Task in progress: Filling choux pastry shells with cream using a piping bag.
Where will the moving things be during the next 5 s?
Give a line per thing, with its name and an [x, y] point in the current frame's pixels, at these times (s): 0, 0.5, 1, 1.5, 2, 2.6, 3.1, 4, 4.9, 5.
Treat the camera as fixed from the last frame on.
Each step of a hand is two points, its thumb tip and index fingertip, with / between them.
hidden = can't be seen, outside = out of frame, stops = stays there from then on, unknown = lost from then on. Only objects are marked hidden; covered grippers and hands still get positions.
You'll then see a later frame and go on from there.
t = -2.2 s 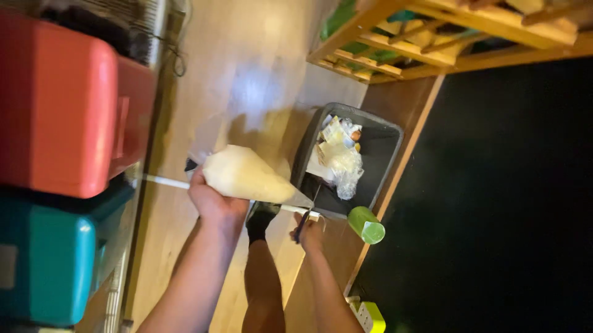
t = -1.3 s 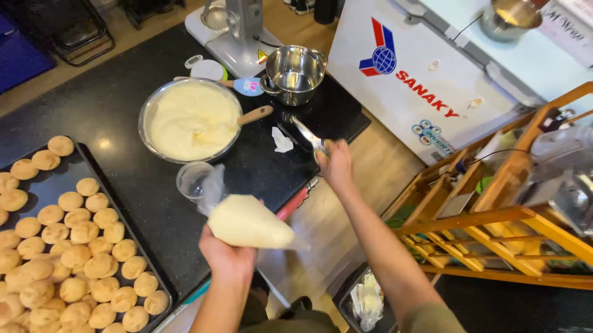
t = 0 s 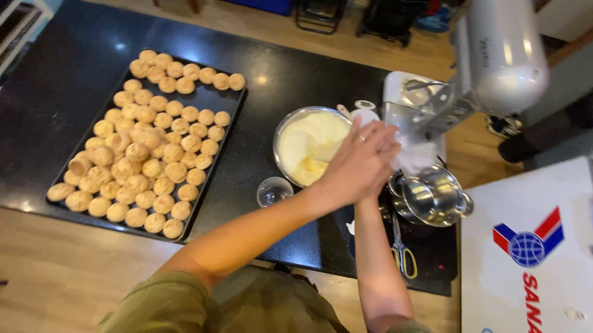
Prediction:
cream-filled piping bag: [408, 155] [386, 156] [379, 159] [373, 170] [370, 178] [372, 175] [370, 178] [406, 235] outside outside
black baking tray of choux shells: [150, 145] [150, 145] [150, 145] [150, 145] [150, 145] [155, 136] [147, 141] [120, 126] [156, 168] [156, 168]
left hand: [384, 166]/[391, 148] [309, 285]/[337, 267] [236, 131]/[243, 121] [261, 127]/[272, 146] [242, 146]/[259, 163] [199, 192]/[189, 189] [199, 183]/[189, 196] [177, 161]/[165, 167] [248, 307]/[240, 304] [238, 299]/[233, 297]
right hand: [370, 148]/[374, 128] [438, 166]/[423, 141] [430, 170]/[416, 142] [427, 182]/[405, 155] [424, 193]/[400, 178] [424, 191]/[402, 185] [421, 195]/[400, 183] [465, 268]/[442, 255] outside outside

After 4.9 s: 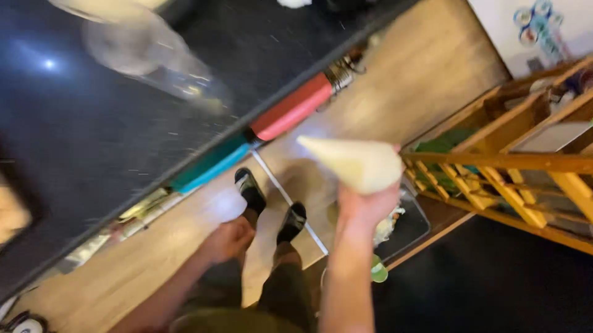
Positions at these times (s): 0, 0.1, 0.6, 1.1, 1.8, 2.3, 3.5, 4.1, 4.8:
cream-filled piping bag: [359, 164] [349, 203] [336, 245] [325, 237] [324, 235] [390, 258] [299, 230] [286, 218] [280, 223]
small rectangular aluminium pan: hidden [149, 204] [149, 204] [149, 204] [200, 222] hidden [84, 119] stops
left hand: [252, 230]/[245, 234] [249, 230]/[244, 233] [233, 216]/[231, 217] [157, 228]/[168, 232] [214, 249]/[222, 250] unknown
right hand: [399, 162]/[395, 147] [386, 204]/[384, 191] [358, 247]/[356, 241] [350, 235]/[345, 231] [346, 233]/[343, 233] [390, 244]/[390, 234] [319, 233]/[315, 224] [304, 215]/[298, 211] [298, 223]/[295, 224]

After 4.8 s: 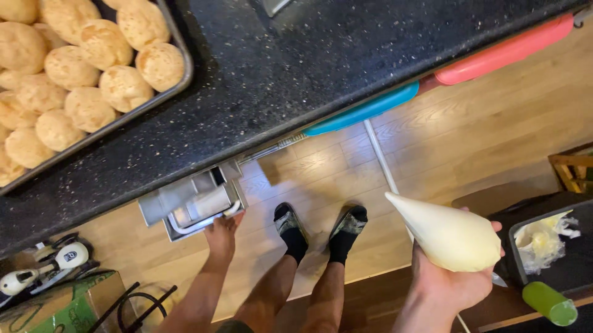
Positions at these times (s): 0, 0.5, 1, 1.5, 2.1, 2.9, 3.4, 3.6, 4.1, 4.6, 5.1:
cream-filled piping bag: [451, 235] [484, 280] [541, 321] outside hidden hidden hidden hidden hidden hidden hidden
shallow rectangular aluminium pan: [176, 197] [215, 230] [277, 267] outside hidden hidden hidden hidden hidden hidden hidden
rectangular aluminium pan: hidden [272, 230] [321, 286] outside hidden hidden hidden outside hidden hidden hidden
wide rectangular aluminium pan: hidden [290, 233] [349, 304] outside hidden hidden hidden hidden hidden hidden hidden
deep steel tray with rounded corners: [206, 211] [200, 274] [222, 287] outside outside hidden hidden outside hidden hidden hidden
deep rectangular aluminium pan: [199, 227] [222, 274] [220, 277] [248, 277] [261, 223] outside outside outside outside stops
left hand: [215, 215]/[220, 211] [231, 279]/[239, 274] [244, 322]/[232, 298] outside/[254, 322] outside/[271, 324] outside outside outside outside unknown
right hand: [494, 246]/[501, 250] [546, 295]/[547, 276] outside outside unknown

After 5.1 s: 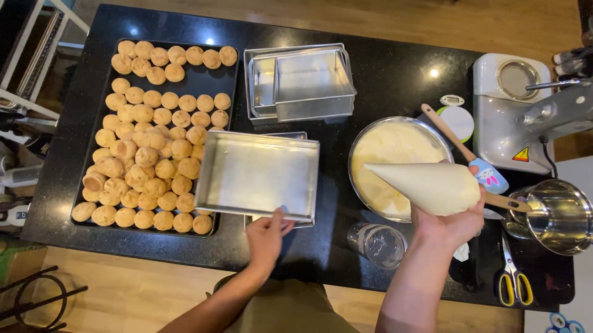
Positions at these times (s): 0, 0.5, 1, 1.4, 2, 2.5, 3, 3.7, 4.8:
cream-filled piping bag: [433, 186] [438, 187] [440, 193] [440, 195] [457, 202] [434, 184] [444, 203] [441, 180] [448, 201]
shallow rectangular aluminium pan: [258, 174] [284, 176] [281, 182] [291, 206] [291, 206] [291, 206] [291, 206] hidden hidden
rectangular aluminium pan: [313, 83] [313, 83] [313, 83] [305, 85] [282, 138] [273, 184] stops
wide rectangular aluminium pan: [266, 83] [266, 83] [266, 83] [266, 83] [266, 83] [266, 83] [297, 74] [275, 161] [339, 164]
deep steel tray with rounded corners: [253, 88] [253, 88] [253, 88] [253, 88] [253, 88] [253, 88] [253, 88] [253, 88] [286, 90]
left hand: [278, 209]/[285, 222] [301, 207]/[314, 215] [295, 205]/[308, 210] [264, 89]/[259, 112] [245, 169]/[238, 171] [237, 185]/[218, 200] [283, 105]/[279, 97] [256, 215]/[264, 206] [247, 83]/[241, 61]
right hand: [482, 187]/[481, 170] [486, 187]/[486, 173] [487, 198]/[486, 182] [487, 200]/[489, 185] [503, 209]/[503, 195] [482, 187]/[484, 172] [498, 211]/[496, 207] [486, 188]/[489, 172] [495, 208]/[492, 196]

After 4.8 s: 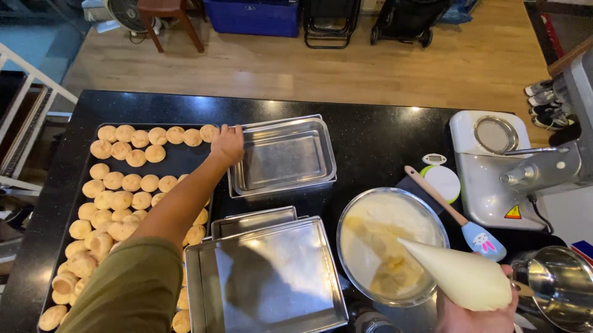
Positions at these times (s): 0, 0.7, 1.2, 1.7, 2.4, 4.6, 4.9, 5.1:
cream-filled piping bag: [465, 276] [475, 265] [489, 290] [499, 324] [483, 295] hidden [510, 278] [496, 279]
deep steel tray with rounded corners: [282, 155] [239, 126] [220, 285] [287, 271] [278, 248] stops
deep rectangular aluminium pan: [281, 190] [281, 190] [281, 190] [281, 190] [281, 190] [38, 177] [59, 172] [58, 178]
left hand: [242, 152]/[236, 131] [188, 91]/[189, 76] [245, 161]/[257, 149] [311, 184]/[319, 184] [250, 148]/[237, 161] [69, 218]/[80, 227] [76, 219]/[81, 226] [65, 227]/[66, 236]
right hand: [515, 284]/[510, 273] [525, 276]/[524, 260] [545, 309]/[544, 298] outside [537, 315]/[541, 319] unknown

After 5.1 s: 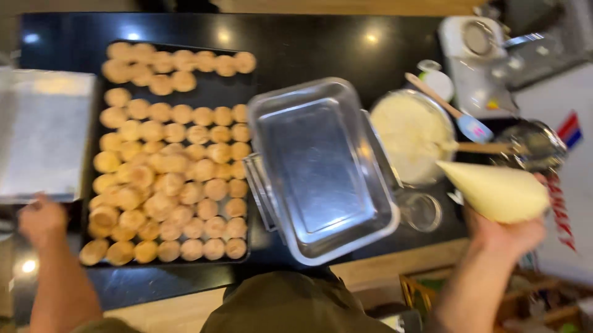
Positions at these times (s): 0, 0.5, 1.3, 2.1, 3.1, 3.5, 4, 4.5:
cream-filled piping bag: [498, 191] [487, 161] [474, 164] [484, 163] [469, 150] [489, 164] [543, 185] [544, 186]
steel bowl of cream: [411, 137] [411, 137] [411, 137] [411, 137] [411, 137] [411, 137] [411, 137] [429, 144]
black baking tray of choux shells: [169, 155] [169, 155] [169, 155] [172, 163] [175, 170] [167, 171] stops
rectangular aluminium pan: hidden hidden [279, 209] [298, 209] hidden hidden hidden hidden
wide rectangular aluminium pan: [259, 192] [259, 192] [361, 156] stops
deep steel tray with rounded corners: [322, 169] [322, 169] [286, 152] [304, 154] stops
deep rectangular aluminium pan: [42, 134] [94, 145] stops
left hand: [49, 195]/[51, 205] [235, 222]/[231, 217] [222, 210]/[221, 202] [213, 242]/[213, 249] [251, 254]/[248, 264] [319, 251]/[310, 246] [375, 211]/[378, 187] [396, 198]/[368, 171]
right hand: [552, 197]/[549, 186] [532, 160]/[530, 146] [515, 157]/[513, 147] [525, 157]/[523, 147] [512, 147]/[521, 146] [534, 163]/[537, 148] [590, 187]/outside [588, 184]/outside

